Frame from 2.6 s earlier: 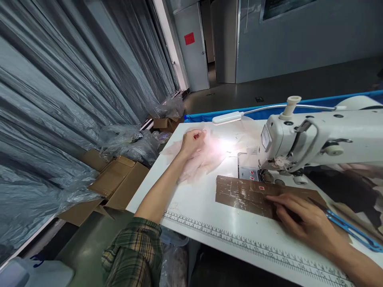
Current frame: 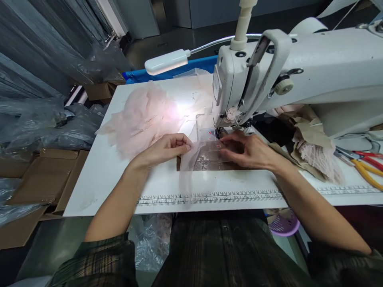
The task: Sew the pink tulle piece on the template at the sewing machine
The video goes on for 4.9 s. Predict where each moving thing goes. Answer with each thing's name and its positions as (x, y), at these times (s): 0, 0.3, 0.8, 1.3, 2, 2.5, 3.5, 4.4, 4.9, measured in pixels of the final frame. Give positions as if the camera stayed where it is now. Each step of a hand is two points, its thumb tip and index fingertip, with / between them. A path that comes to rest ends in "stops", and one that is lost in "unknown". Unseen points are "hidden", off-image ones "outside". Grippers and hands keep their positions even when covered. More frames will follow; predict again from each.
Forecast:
sheer pink tulle piece: (196, 165) (200, 177) (199, 159) (206, 152) (206, 158) (203, 161) stops
left hand: (194, 148)/(190, 152) (200, 162)/(191, 160) (185, 137)/(192, 134) (228, 173)/(214, 140) (202, 148)/(205, 139) (210, 165)/(211, 165) (212, 164)/(213, 163) (215, 168)/(210, 166) (215, 166)/(212, 164)
right hand: (224, 150)/(226, 146) (218, 172)/(218, 170) (223, 148)/(222, 146) (236, 155)/(231, 154) (224, 156)/(216, 153) (226, 185)/(218, 174) (221, 154)/(210, 146) (225, 153)/(213, 148) (225, 153)/(213, 148)

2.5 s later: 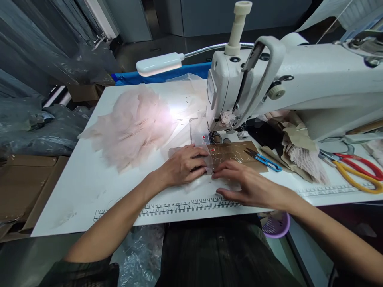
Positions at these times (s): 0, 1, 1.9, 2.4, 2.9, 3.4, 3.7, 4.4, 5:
left hand: (205, 169)/(205, 170) (207, 169)/(207, 168) (209, 173)/(204, 171) (209, 171)/(207, 169) (208, 171)/(208, 169) (208, 170)/(209, 168) (206, 175)/(209, 169) (204, 153)/(205, 149) (204, 156)/(207, 151)
right hand: (221, 190)/(213, 180) (215, 158)/(204, 151) (219, 157)/(207, 153) (220, 157)/(207, 152) (225, 154)/(212, 151) (223, 162)/(210, 160) stops

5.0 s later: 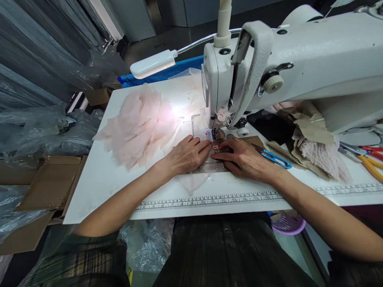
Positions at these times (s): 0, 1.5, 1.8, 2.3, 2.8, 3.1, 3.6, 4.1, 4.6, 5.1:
sheer pink tulle piece: (197, 165) (201, 156) (201, 155) (199, 158) (201, 158) (201, 155) (203, 145) (203, 142) (203, 139) (204, 142)
left hand: (206, 153)/(209, 148) (209, 151)/(210, 137) (209, 152)/(211, 138) (211, 152)/(212, 138) (211, 154)/(213, 146) (212, 150)/(212, 141) (226, 186)/(222, 164) (208, 160)/(217, 152) (214, 155)/(215, 155) (215, 158)/(216, 159)
right hand: (225, 161)/(212, 158) (224, 156)/(212, 150) (224, 154)/(213, 150) (223, 156)/(212, 150) (223, 155)/(213, 150) (222, 150)/(214, 147) (234, 145)/(228, 142) (229, 147)/(222, 150) (228, 144)/(219, 141) (225, 149)/(215, 143)

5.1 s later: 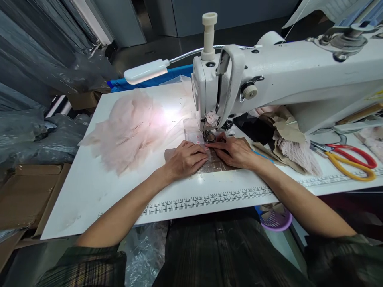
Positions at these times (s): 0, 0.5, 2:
left hand: (207, 159)/(207, 160) (206, 168)/(208, 165) (202, 161)/(204, 149)

